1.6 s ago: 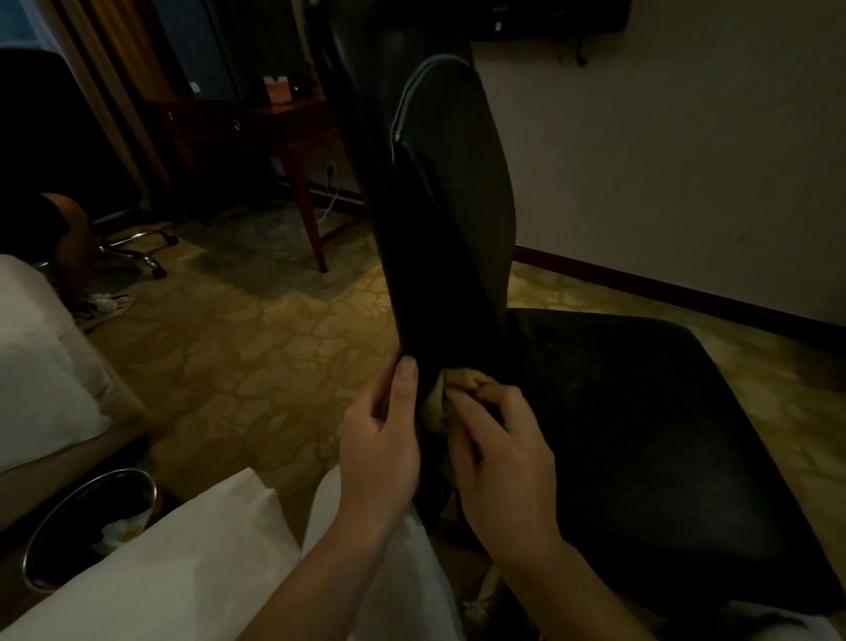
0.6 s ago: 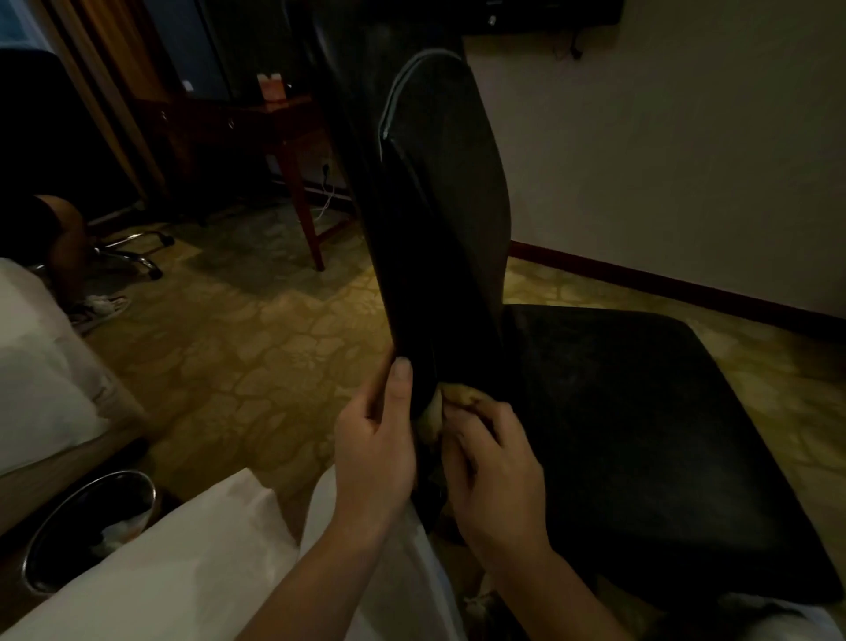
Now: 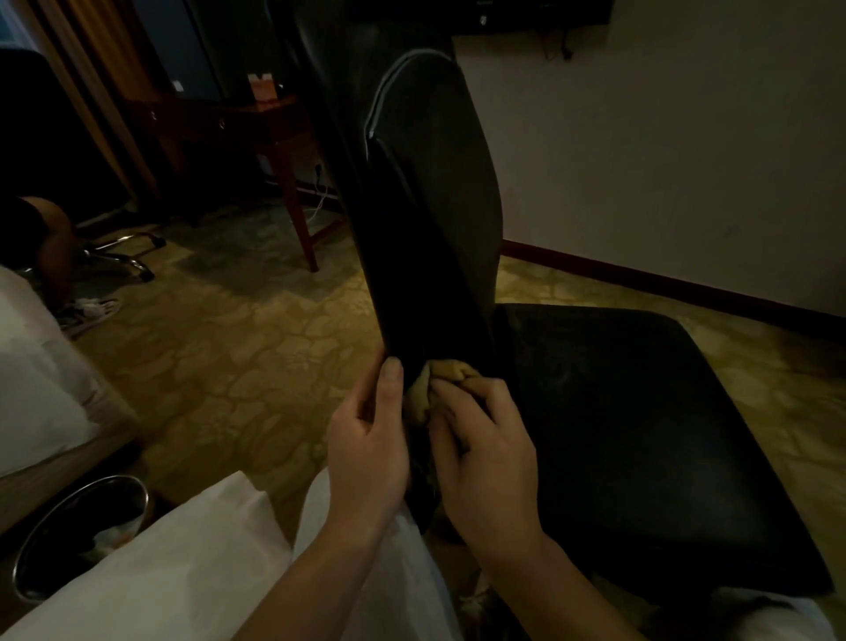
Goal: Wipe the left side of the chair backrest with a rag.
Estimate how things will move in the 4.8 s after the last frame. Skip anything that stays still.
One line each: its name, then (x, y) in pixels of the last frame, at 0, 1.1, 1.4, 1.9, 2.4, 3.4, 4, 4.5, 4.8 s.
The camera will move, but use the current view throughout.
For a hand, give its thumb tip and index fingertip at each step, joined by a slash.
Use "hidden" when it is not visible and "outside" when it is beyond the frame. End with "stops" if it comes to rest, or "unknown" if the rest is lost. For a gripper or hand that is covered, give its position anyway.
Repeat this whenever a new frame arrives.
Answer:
yellow-green rag: (434, 381) (445, 444) (436, 387) (443, 456) (439, 441) (440, 435) (438, 461) (436, 419) (438, 456)
right hand: (442, 413)/(435, 381) (440, 487)/(438, 457) (440, 419)/(434, 387) (442, 481)/(435, 449) (438, 472)/(435, 445) (439, 462)/(435, 431) (440, 483)/(435, 454) (441, 447)/(437, 411) (441, 478)/(434, 449)

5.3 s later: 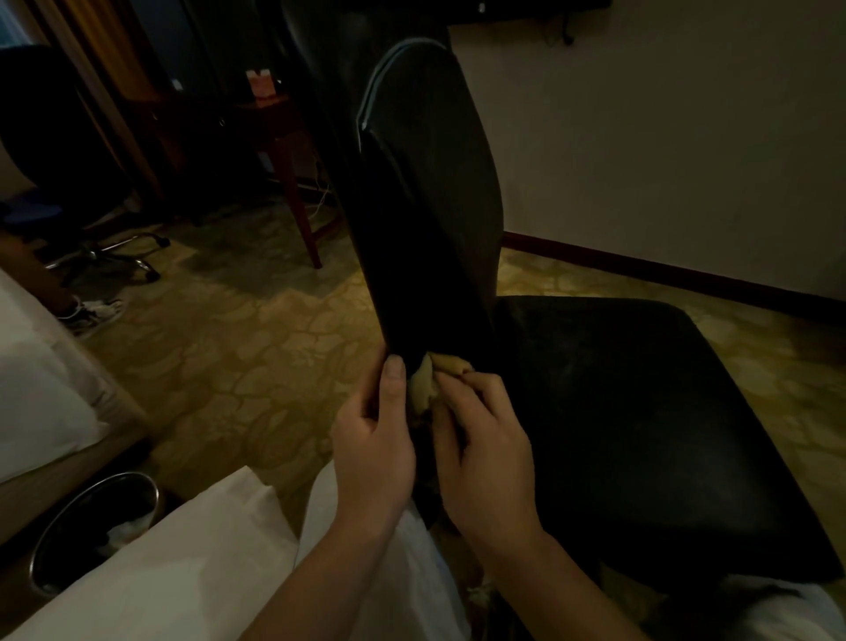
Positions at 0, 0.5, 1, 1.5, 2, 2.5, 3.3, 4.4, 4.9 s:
yellow-green rag: (432, 374) (431, 365) (439, 447) (440, 425) (439, 464) (443, 480) (442, 478) (462, 488) (488, 406)
black leather swivel chair with white stitching: (461, 288) (462, 288) (461, 292) (463, 292) (462, 292) (460, 291) (458, 295) (458, 307) (461, 303)
left hand: (391, 362)/(400, 345) (391, 361)/(398, 336) (391, 361)/(396, 333) (394, 362)/(397, 337) (395, 361)/(400, 333) (395, 362)/(400, 332) (391, 355)/(398, 330) (399, 358)/(437, 363) (400, 371)/(420, 363)
right hand: (438, 403)/(431, 370) (438, 387)/(428, 355) (442, 472)/(434, 454) (442, 452)/(437, 424) (448, 475)/(436, 447) (451, 486)/(441, 457) (446, 487)/(434, 467) (468, 505)/(457, 483) (501, 409)/(499, 391)

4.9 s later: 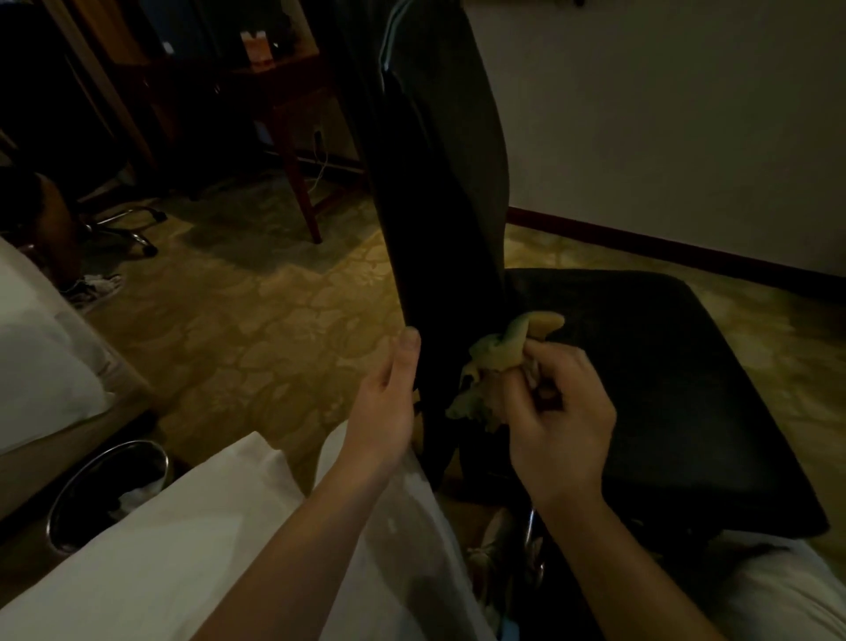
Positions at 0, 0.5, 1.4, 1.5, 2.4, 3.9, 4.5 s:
yellow-green rag: (498, 363) (504, 260) outside outside (390, 8) outside outside
black leather swivel chair with white stitching: (473, 262) (459, 234) (427, 76) (427, 84) (428, 96) (422, 72) (428, 59)
left hand: (416, 326)/(430, 325) (405, 284)/(386, 236) outside outside outside outside outside
right hand: (512, 366)/(510, 349) (513, 266)/(515, 231) (388, 29)/outside (391, 11)/outside (391, 106)/(371, 18) (385, 58)/outside (389, 50)/outside

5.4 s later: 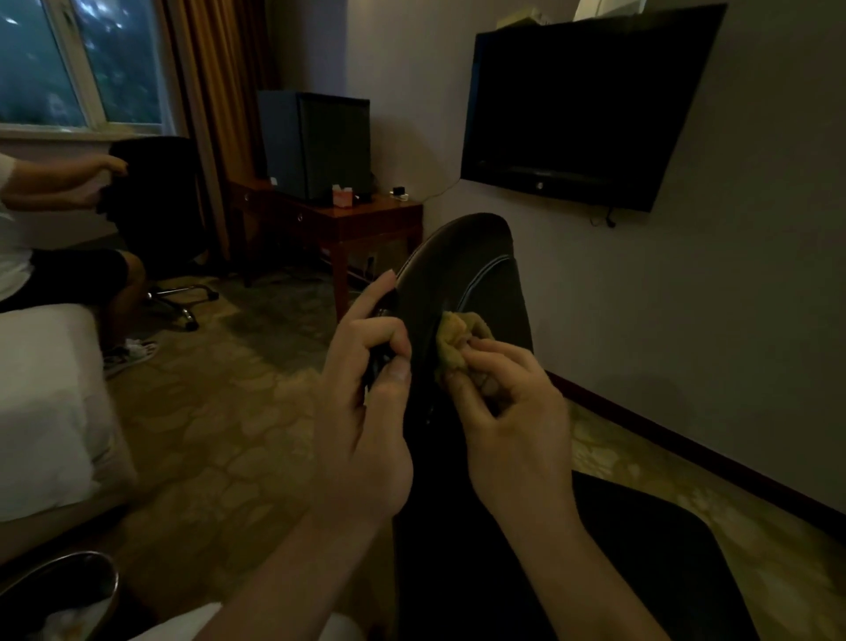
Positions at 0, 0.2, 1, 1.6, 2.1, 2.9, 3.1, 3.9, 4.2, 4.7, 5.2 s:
yellow-green rag: (460, 344) (458, 368) (460, 343) (458, 345) (454, 358) (470, 367) (470, 325) (469, 306) (466, 340) (465, 311) (468, 302)
black leather swivel chair with white stitching: (463, 449) (470, 450) (463, 440) (460, 432) (462, 438) (493, 455) (492, 447) (476, 423) (475, 419) (462, 421) (467, 430)
left hand: (393, 355)/(417, 346) (403, 355)/(422, 347) (410, 358)/(422, 348) (411, 357)/(421, 345) (410, 360)/(419, 348) (423, 368)/(429, 350) (419, 368)/(427, 350) (418, 364)/(422, 349) (419, 366)/(426, 345) (412, 357)/(415, 341) (408, 356)/(415, 340)
right hand: (438, 376)/(436, 346) (433, 413)/(433, 387) (440, 381)/(439, 359) (441, 386)/(438, 360) (432, 406)/(428, 388) (447, 410)/(444, 385) (454, 356)/(449, 334) (458, 328)/(453, 309) (442, 383)/(443, 357) (449, 339)/(442, 317) (457, 320)/(452, 306)

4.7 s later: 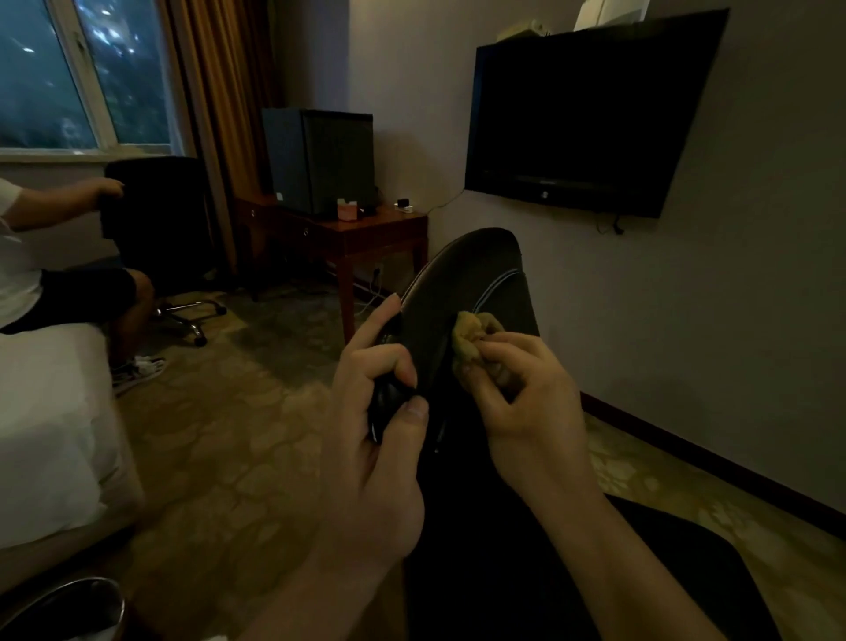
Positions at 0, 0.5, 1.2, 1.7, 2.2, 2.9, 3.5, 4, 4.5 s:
yellow-green rag: (473, 337) (476, 326) (479, 332) (469, 343) (466, 325) (488, 288) (486, 287) (470, 317) (488, 299)
black leather swivel chair with white stitching: (473, 463) (479, 472) (486, 478) (481, 462) (468, 439) (468, 412) (456, 404) (451, 415) (460, 441)
left hand: (418, 393)/(421, 376) (414, 391)/(421, 374) (413, 386)/(424, 374) (412, 377)/(421, 363) (399, 356)/(408, 343) (415, 336)/(410, 319) (414, 342)/(408, 320) (412, 368)/(405, 342) (414, 384)/(407, 360)
right hand: (457, 367)/(449, 344) (465, 345)/(459, 330) (465, 357)/(461, 334) (455, 373)/(452, 355) (450, 346)/(449, 331) (478, 298)/(474, 294) (474, 301)/(472, 297) (455, 344)/(449, 332) (477, 311)/(472, 305)

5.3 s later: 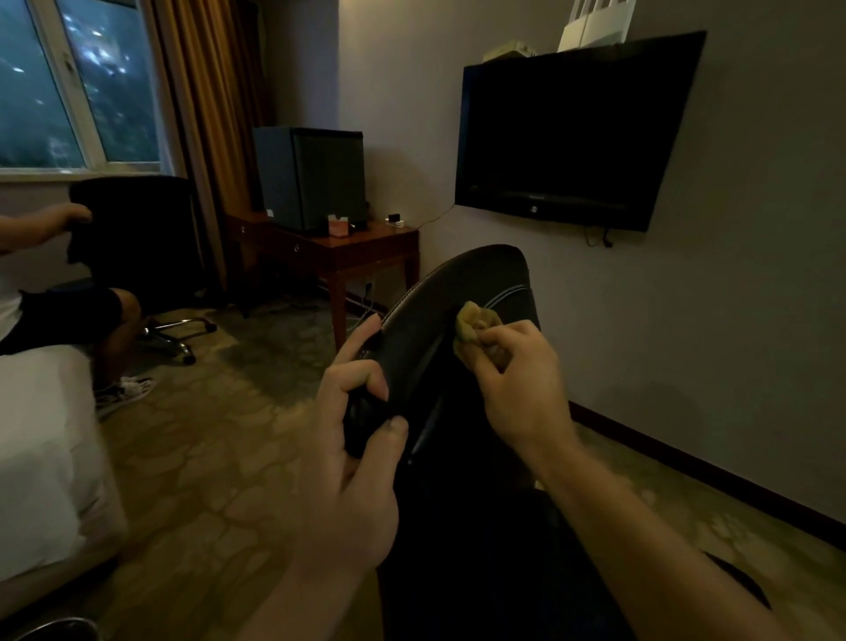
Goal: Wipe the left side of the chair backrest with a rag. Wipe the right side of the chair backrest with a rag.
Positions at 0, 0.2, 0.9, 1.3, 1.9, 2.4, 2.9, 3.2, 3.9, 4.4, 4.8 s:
yellow-green rag: (475, 326) (467, 338) (467, 332) (488, 307) (489, 306) (507, 292) (556, 284) (613, 283) (820, 318) outside outside
black leather swivel chair with white stitching: (460, 473) (461, 471) (454, 458) (452, 445) (456, 430) (480, 414) (520, 401) (568, 391) (774, 433) outside outside
left hand: (399, 413)/(394, 394) (400, 411)/(398, 390) (398, 404)/(394, 384) (396, 400)/(392, 380) (400, 385)/(396, 363) (436, 376)/(443, 368) (526, 367)/(538, 305) (582, 335)/(611, 284) (833, 348)/(812, 317) outside outside
right hand: (464, 343)/(460, 338) (452, 364)/(448, 349) (456, 357)/(453, 343) (480, 319)/(479, 312) (481, 318)/(477, 306) (505, 307)/(499, 291) (569, 303)/(557, 283) (626, 305)/(611, 279) outside outside outside

